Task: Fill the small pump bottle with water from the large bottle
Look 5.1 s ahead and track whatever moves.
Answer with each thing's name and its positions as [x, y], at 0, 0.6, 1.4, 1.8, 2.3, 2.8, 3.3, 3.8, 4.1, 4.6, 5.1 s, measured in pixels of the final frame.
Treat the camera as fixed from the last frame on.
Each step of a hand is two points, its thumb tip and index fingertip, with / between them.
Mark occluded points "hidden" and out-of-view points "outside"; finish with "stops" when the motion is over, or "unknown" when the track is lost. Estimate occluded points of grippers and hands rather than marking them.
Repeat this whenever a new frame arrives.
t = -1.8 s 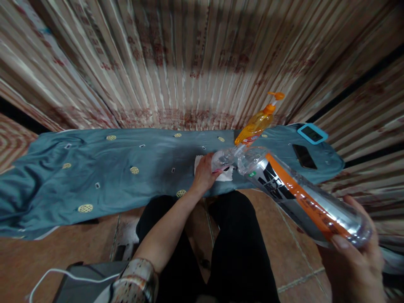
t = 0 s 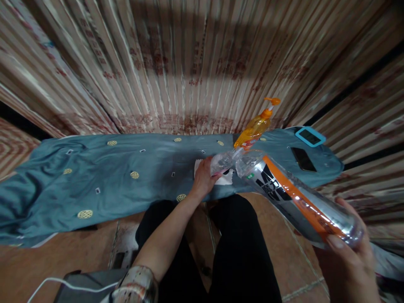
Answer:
right hand: [321, 230]/[341, 201] [324, 233]/[345, 202] [323, 232]/[346, 202] [325, 230]/[346, 202] [325, 232]/[347, 202] [325, 232]/[346, 203] [328, 234]/[349, 204] [324, 233]/[348, 203] [329, 235]/[349, 203] stops

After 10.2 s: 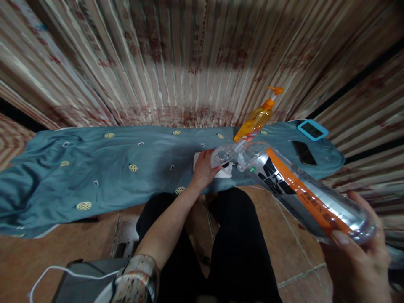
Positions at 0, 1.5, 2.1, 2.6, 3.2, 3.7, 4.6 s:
large clear water bottle with orange and silver label: [305, 194] [305, 193] [302, 194] [301, 193] [300, 194] [300, 193] [296, 191]
right hand: [325, 225]/[356, 195] [325, 223]/[354, 195] [327, 223]/[350, 195] [325, 224]/[348, 195] [326, 225]/[350, 196] [328, 223]/[348, 195] [318, 220]/[342, 192]

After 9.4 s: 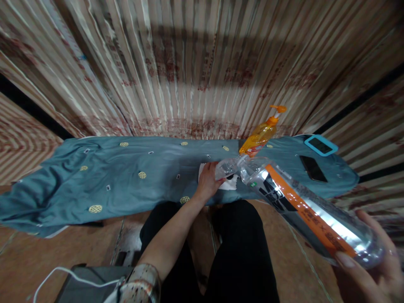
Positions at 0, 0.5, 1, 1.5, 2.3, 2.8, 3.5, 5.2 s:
right hand: [334, 246]/[365, 217] [330, 244]/[364, 217] [330, 242]/[365, 216] [331, 244]/[363, 217] [331, 243]/[365, 215] [330, 244]/[365, 216] [331, 244]/[366, 216] [325, 247]/[358, 222]

